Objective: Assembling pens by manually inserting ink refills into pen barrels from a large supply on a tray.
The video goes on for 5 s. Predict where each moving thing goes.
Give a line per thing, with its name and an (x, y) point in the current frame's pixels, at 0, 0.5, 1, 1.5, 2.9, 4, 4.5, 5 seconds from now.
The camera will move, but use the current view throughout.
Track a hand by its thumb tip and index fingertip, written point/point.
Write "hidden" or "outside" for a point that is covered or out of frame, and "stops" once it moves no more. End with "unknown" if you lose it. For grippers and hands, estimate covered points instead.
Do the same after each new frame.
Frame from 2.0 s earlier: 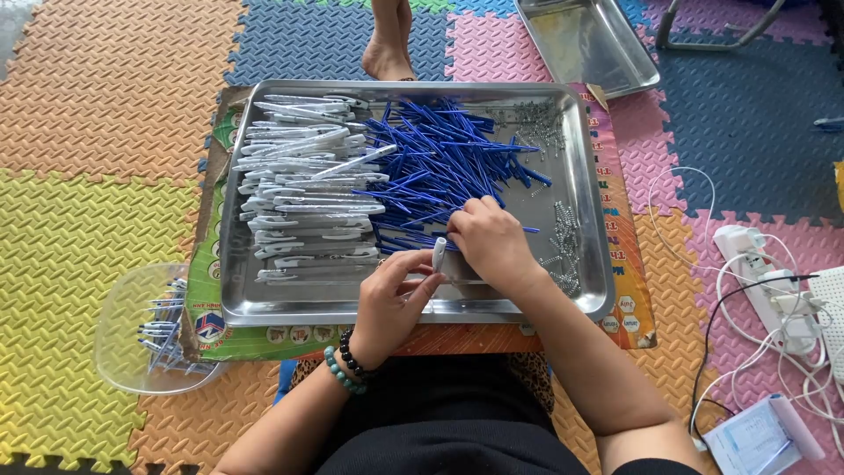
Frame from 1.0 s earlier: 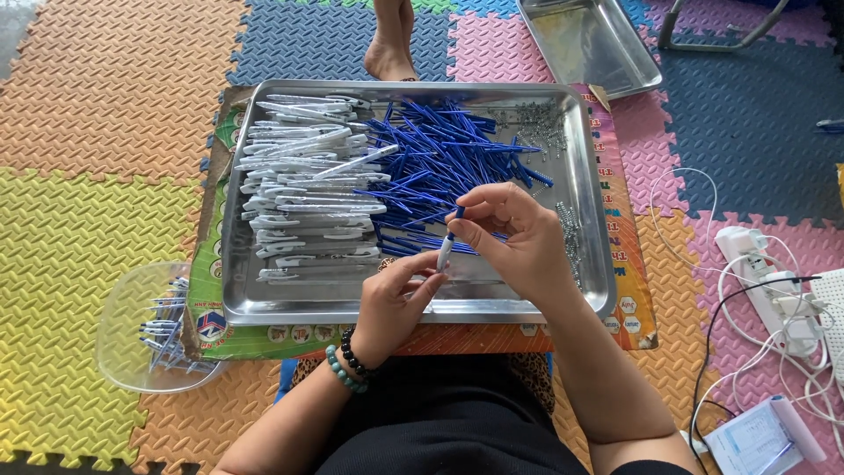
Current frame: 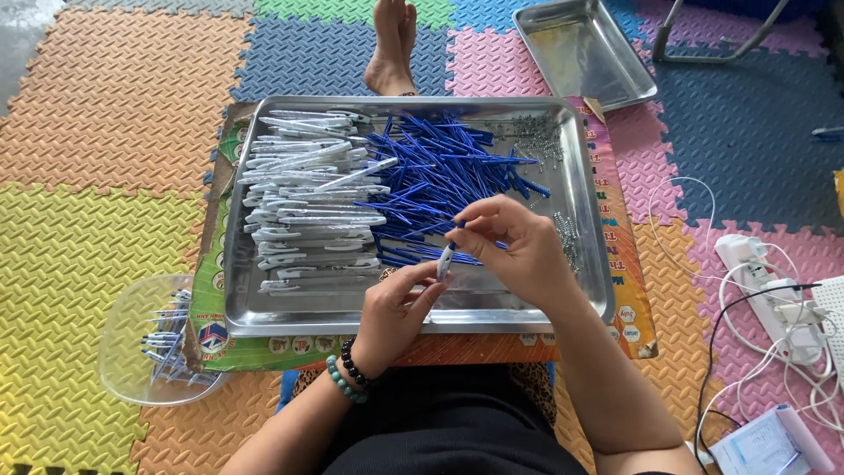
white pen barrel: (444, 263) (446, 263) (446, 259) (448, 265) (448, 264) (449, 272) (103, 281) hidden
left hand: (442, 286)/(444, 262) (443, 286)/(446, 260) (441, 281)/(445, 257) (442, 286)/(447, 263) (443, 287)/(449, 262) (443, 289)/(449, 269) (117, 308)/(100, 297) (144, 326)/(127, 308)
right hand: (458, 236)/(457, 219) (457, 242)/(463, 225) (456, 239)/(456, 234) (455, 242)/(453, 241) (455, 244)/(461, 246) (455, 259)/(458, 250) (472, 250)/(470, 245) (437, 242)/(437, 241)

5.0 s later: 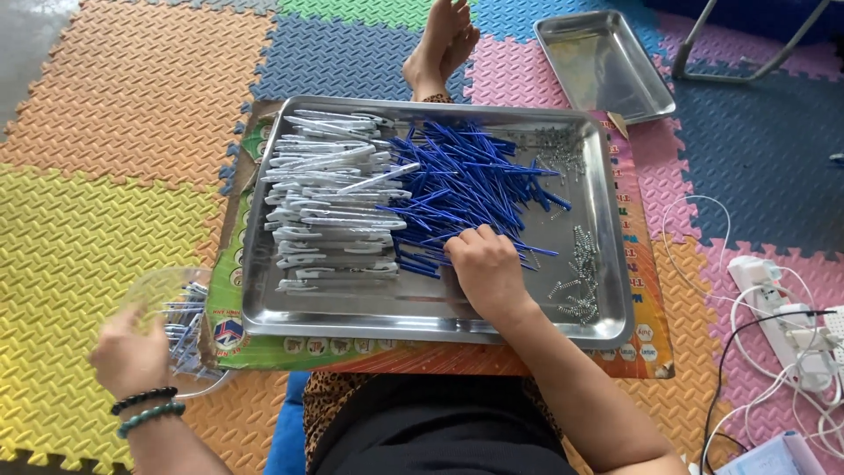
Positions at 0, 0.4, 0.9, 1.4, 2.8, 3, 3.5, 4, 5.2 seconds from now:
white pen barrel: hidden hidden hidden (349, 277) (376, 302) (371, 322) (443, 270) (456, 279) (445, 275)
left hand: (156, 322)/(141, 303) (302, 270)/(306, 247) (352, 287)/(355, 275) (356, 282)/(356, 275) (375, 305)/(367, 294) (357, 331)/(355, 316) (434, 289)/(447, 269) (446, 297)/(460, 273) (446, 295)/(449, 264)
right hand: (454, 251)/(453, 250) (446, 258)/(455, 260) (490, 270)/(480, 260) (472, 284)/(479, 280) (557, 233)/(557, 217) (543, 259)/(534, 245) (511, 246)/(517, 230) (480, 256)/(481, 241) (509, 234)/(507, 228)

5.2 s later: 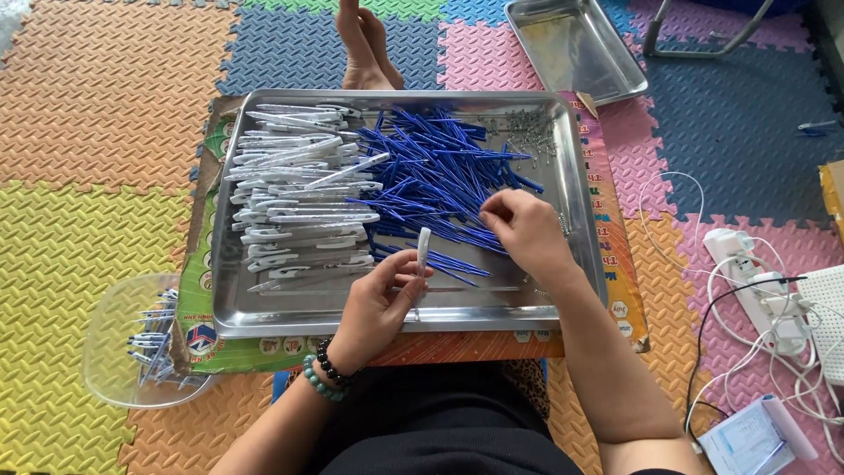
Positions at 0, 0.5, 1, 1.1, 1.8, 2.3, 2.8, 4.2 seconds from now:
right hand: (484, 218)/(482, 213) (453, 229)/(455, 219) (494, 199)/(489, 193) (534, 164)/(532, 163) (526, 177)/(526, 173) (470, 227)/(463, 223) (477, 225)/(471, 224) (475, 232)/(463, 228)

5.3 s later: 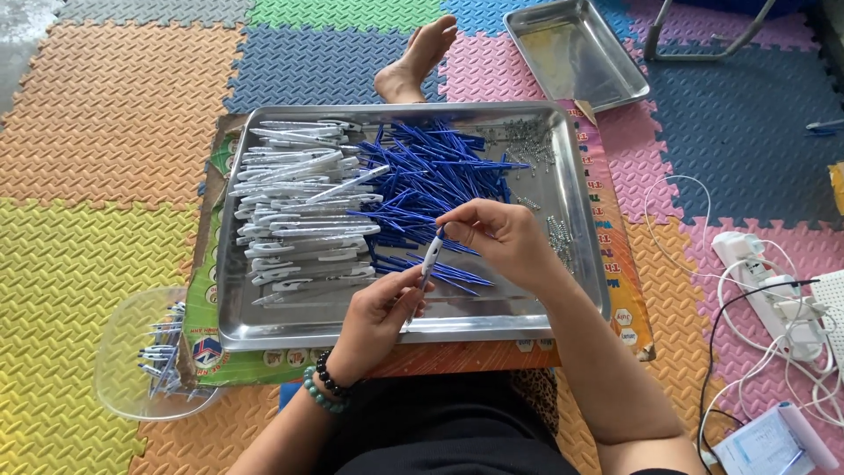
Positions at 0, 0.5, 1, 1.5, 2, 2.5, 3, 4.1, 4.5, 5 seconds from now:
white pen barrel: (427, 268) (427, 270) (428, 271) (78, 259) hidden hidden hidden hidden hidden hidden
white pen barrel: hidden hidden hidden hidden hidden hidden (333, 230) (445, 282) (444, 278) (415, 258)
left hand: (417, 295)/(427, 260) (417, 293)/(426, 267) (417, 298)/(426, 270) (131, 287)/(82, 259) (135, 346)/(108, 332) (289, 235)/(292, 215) (308, 242)/(327, 225) (437, 294)/(451, 262) (438, 294)/(448, 258) (428, 284)/(423, 239)
right hand: (454, 229)/(443, 223) (450, 233)/(439, 230) (446, 239)/(443, 239) (520, 234)/(517, 232) (510, 248)/(516, 249) (511, 244)/(505, 227) (492, 247)/(486, 239) (456, 264)/(455, 252) (467, 241)/(459, 235) (452, 230)/(455, 228)

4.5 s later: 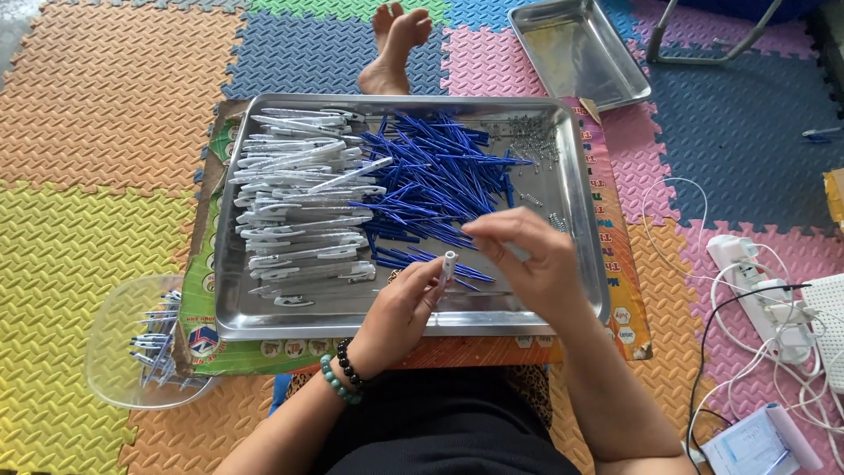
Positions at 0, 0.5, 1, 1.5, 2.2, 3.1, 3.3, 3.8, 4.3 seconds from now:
white pen barrel: (446, 274) (417, 253) (424, 261) (437, 273) (439, 271) (440, 270) (442, 269) stops
blue pen plunger: hidden hidden hidden hidden hidden (450, 221) (450, 224) (455, 224) (461, 242)
left hand: (439, 290)/(450, 254) (430, 280)/(425, 234) (434, 285)/(434, 242) (440, 293)/(447, 250) stops
right hand: (471, 237)/(464, 231) (454, 226)/(457, 224) (513, 231)/(502, 211) (450, 243)/(448, 237) (485, 208)/(485, 206) (452, 229)/(452, 188) (449, 237)/(449, 196) (448, 239)/(453, 204) (466, 234)/(461, 223)

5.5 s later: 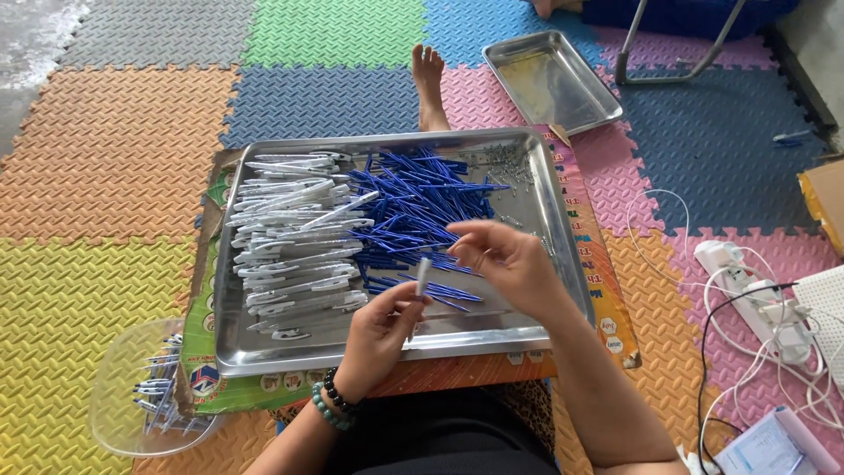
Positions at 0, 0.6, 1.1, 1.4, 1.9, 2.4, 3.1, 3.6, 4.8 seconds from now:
white pen barrel: (421, 284) (115, 358) hidden hidden hidden hidden hidden hidden hidden
white pen barrel: hidden hidden hidden hidden hidden hidden (356, 204) (438, 257) (446, 298)
left hand: (419, 313)/(421, 284) (116, 372)/(114, 380) (169, 415)/(170, 406) (176, 413)/(167, 410) (165, 405)/(160, 400) (122, 311)/(109, 296) (339, 213)/(352, 196) (433, 278)/(438, 257) (433, 315)/(445, 296)
right hand: (459, 258)/(451, 227) (515, 269)/(513, 250) (537, 268)/(534, 244) (546, 271)/(538, 249) (537, 278)/(534, 257) (527, 275)/(528, 271) (520, 270)/(518, 264) (509, 264)/(507, 257) (525, 275)/(527, 267)

